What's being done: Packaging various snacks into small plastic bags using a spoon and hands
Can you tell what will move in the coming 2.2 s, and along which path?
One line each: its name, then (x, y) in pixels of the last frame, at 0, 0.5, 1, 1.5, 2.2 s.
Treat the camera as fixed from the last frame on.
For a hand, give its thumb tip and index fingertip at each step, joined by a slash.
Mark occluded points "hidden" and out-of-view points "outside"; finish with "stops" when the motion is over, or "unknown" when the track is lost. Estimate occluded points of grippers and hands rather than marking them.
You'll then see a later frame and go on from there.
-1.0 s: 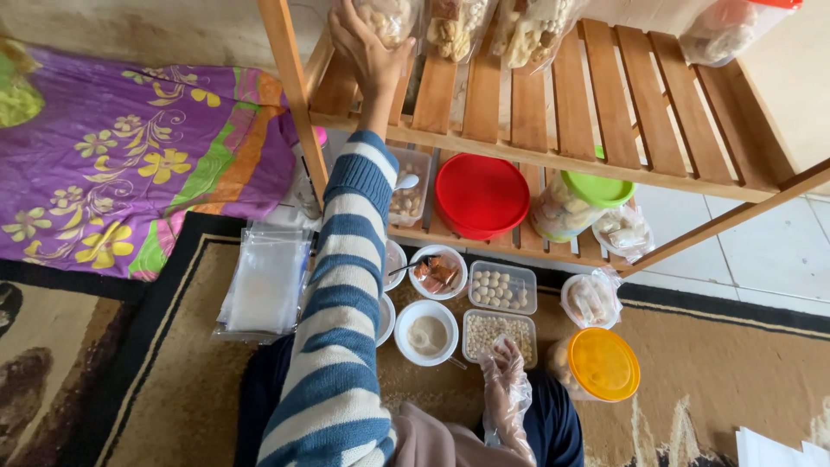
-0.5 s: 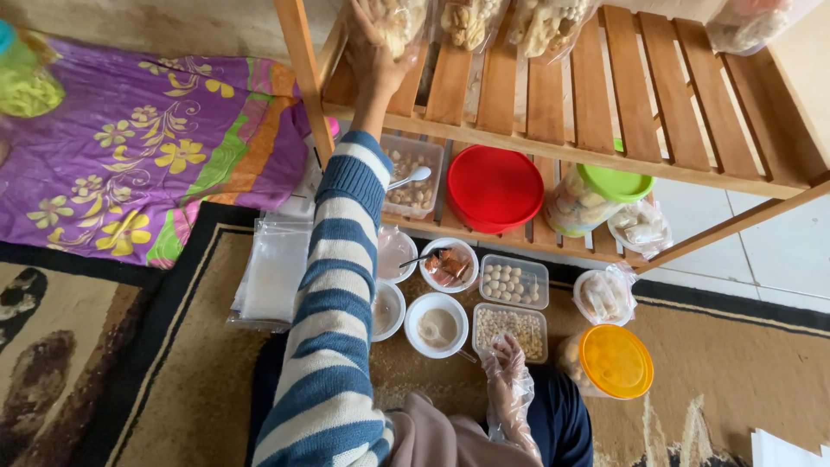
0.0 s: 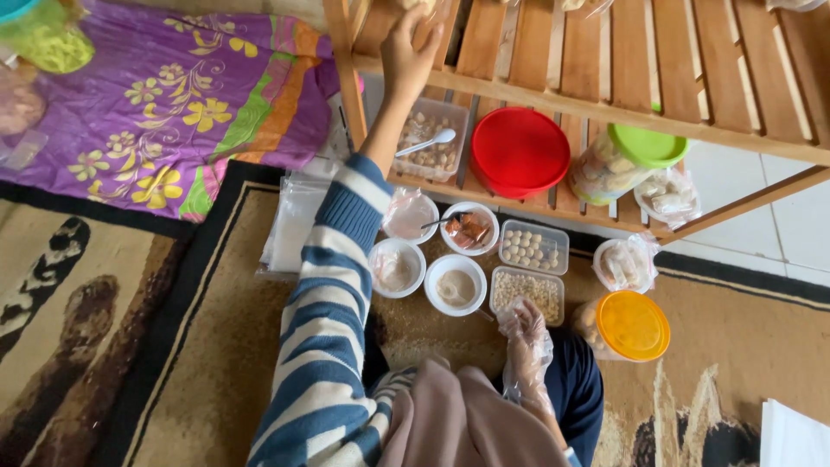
left hand: (442, 28)/(425, 4) (391, 256)/(394, 260) (352, 271)/(360, 268) (367, 267)/(373, 264) (373, 279)/(396, 266)
right hand: (514, 318)/(525, 301) (451, 296)/(453, 285) (397, 280)/(406, 270) (398, 277)/(403, 280) (398, 283)/(395, 286)

